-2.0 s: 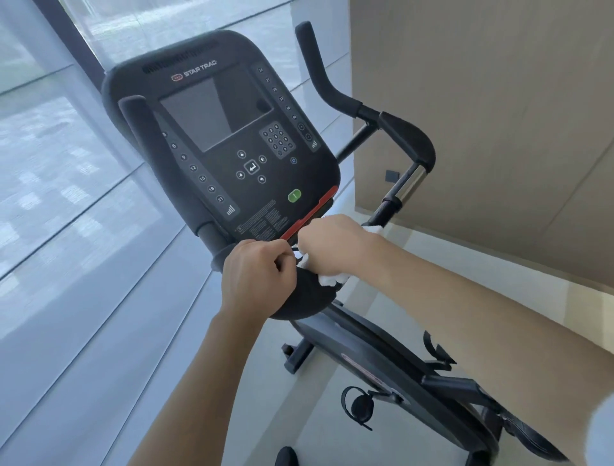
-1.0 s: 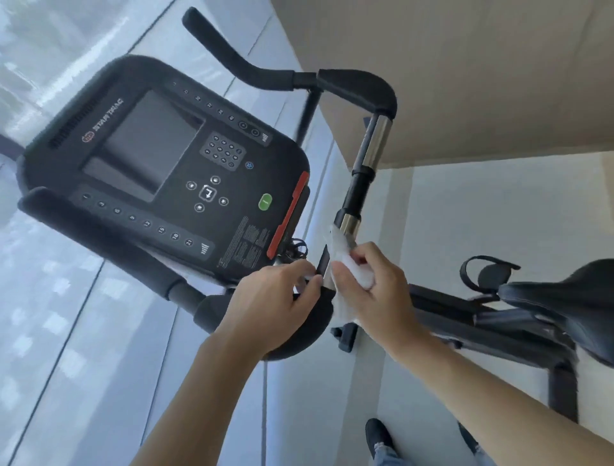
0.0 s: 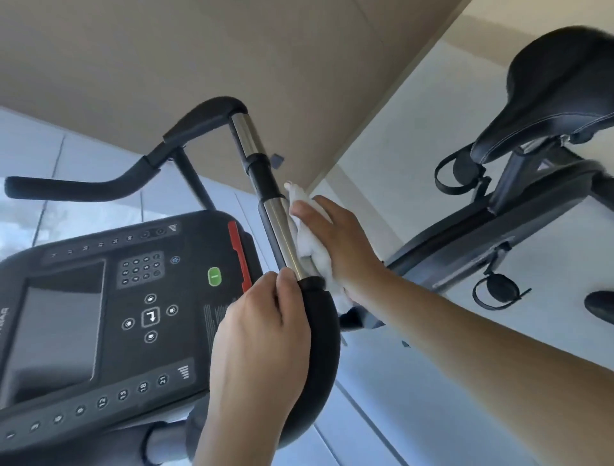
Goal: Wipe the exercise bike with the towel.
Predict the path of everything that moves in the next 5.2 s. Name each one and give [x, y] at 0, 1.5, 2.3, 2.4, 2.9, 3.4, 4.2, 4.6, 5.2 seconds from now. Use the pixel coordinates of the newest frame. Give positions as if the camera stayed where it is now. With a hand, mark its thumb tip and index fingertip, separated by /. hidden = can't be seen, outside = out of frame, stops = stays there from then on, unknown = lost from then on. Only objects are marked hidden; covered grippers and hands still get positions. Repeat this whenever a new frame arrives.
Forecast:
white towel: [311, 240] [234, 234] [252, 240] [253, 240] [254, 244] [249, 251] [269, 301] [260, 251] [249, 207]
left hand: [279, 275]/[285, 312] [239, 334]/[252, 378] [241, 337]/[246, 390] [242, 337]/[243, 392] [228, 337]/[250, 385] [229, 341]/[248, 386] [226, 351]/[215, 417] [250, 285]/[262, 309] [250, 244]/[273, 285]
right hand: [292, 205]/[307, 232] [230, 226]/[250, 223] [261, 241]/[259, 225] [251, 245]/[261, 220] [246, 247]/[258, 235] [237, 250]/[250, 239] [246, 304]/[283, 286] [243, 258]/[262, 241] [228, 214]/[250, 202]

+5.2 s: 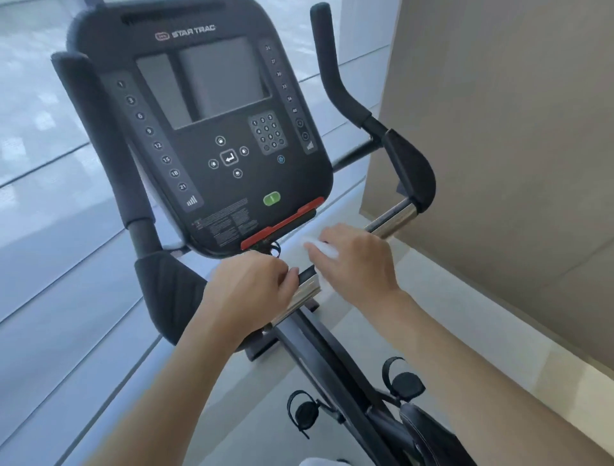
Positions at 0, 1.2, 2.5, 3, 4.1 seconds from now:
white towel: [323, 252] [326, 253] [360, 272] [351, 266] [368, 238]
left hand: [292, 263]/[263, 289] [287, 266]/[263, 299] [333, 267]/[336, 263] [335, 268]/[340, 264] [328, 261]/[333, 266]
right hand: [314, 238]/[329, 249] [321, 238]/[332, 240] [373, 258]/[365, 276] [377, 255]/[359, 270] [363, 231]/[376, 236]

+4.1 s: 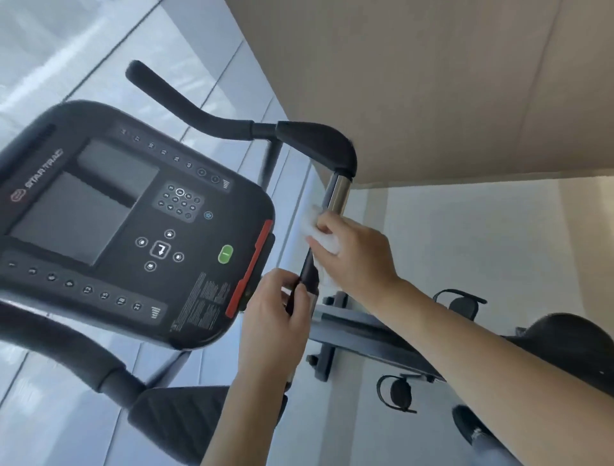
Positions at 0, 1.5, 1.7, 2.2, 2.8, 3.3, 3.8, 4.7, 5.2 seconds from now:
white towel: [320, 238] [325, 187] [317, 191] [314, 215] [322, 224] [323, 224] [330, 215] [341, 242] [339, 243]
left hand: [298, 287]/[305, 289] [325, 264]/[320, 275] [324, 261]/[318, 274] [322, 259]/[314, 276] [319, 256]/[307, 276] [320, 257]/[305, 279] [325, 253]/[310, 242] [330, 232]/[324, 214] [329, 230]/[321, 216]
right hand: [311, 236]/[325, 231] [331, 182]/[334, 186] [319, 184]/[335, 187] [302, 213]/[327, 205] [306, 224]/[328, 211] [303, 223]/[322, 209] [322, 223]/[339, 221] [346, 218]/[337, 237] [344, 219]/[332, 234]

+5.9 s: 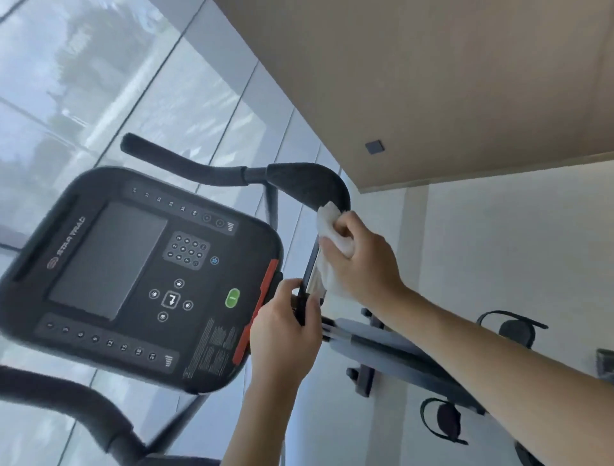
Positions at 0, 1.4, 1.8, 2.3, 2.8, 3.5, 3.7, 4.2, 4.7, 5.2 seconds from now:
white towel: [332, 242] [275, 344] [233, 452] outside hidden hidden hidden hidden hidden hidden
left hand: [311, 293]/[304, 287] outside outside outside outside unknown
right hand: [323, 238]/[336, 242] [258, 337]/[282, 342] [213, 457]/[240, 443] outside unknown

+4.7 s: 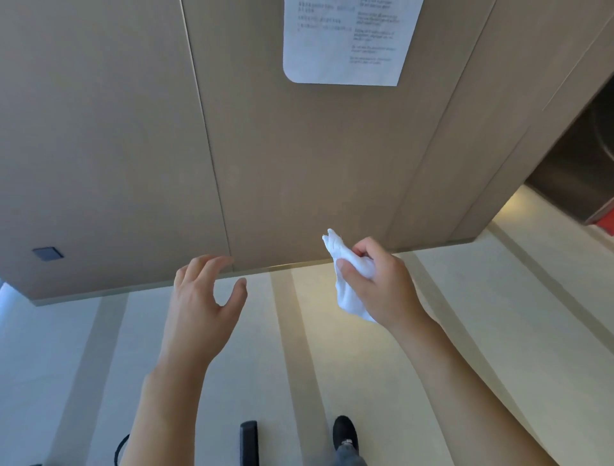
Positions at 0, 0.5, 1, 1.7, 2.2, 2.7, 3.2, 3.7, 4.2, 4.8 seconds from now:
white towel: [348, 276] [329, 184] [278, 154] [78, 142] outside outside outside outside outside outside
left hand: [240, 283]/[233, 263] [250, 203]/[243, 192] [218, 180]/[208, 171] [1, 161]/outside outside outside outside outside outside outside
right hand: [344, 261]/[355, 267] [323, 174]/[332, 178] [272, 146]/[279, 149] [59, 133]/[76, 137] outside outside outside outside outside outside

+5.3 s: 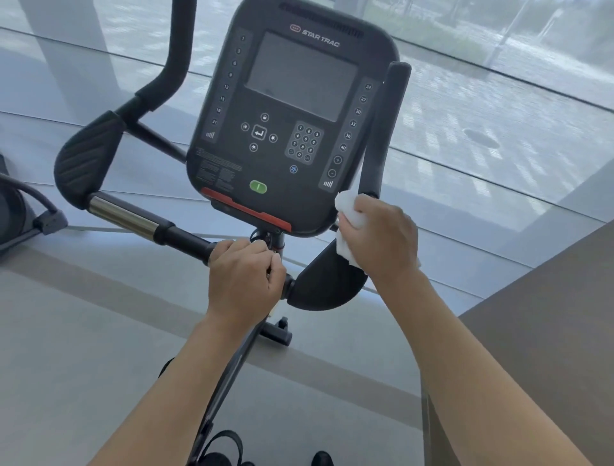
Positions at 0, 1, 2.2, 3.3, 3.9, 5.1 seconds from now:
white towel: [349, 223] [347, 229] [394, 283] [372, 252] [302, 318] [369, 269]
left hand: [270, 252]/[264, 274] [263, 254]/[260, 271] [323, 250]/[307, 261] [331, 259]/[309, 264] stops
right hand: [354, 213]/[369, 221] [337, 208]/[361, 222] [398, 268]/[395, 288] [388, 226]/[382, 249] [334, 313]/[330, 293] [387, 253]/[374, 273]

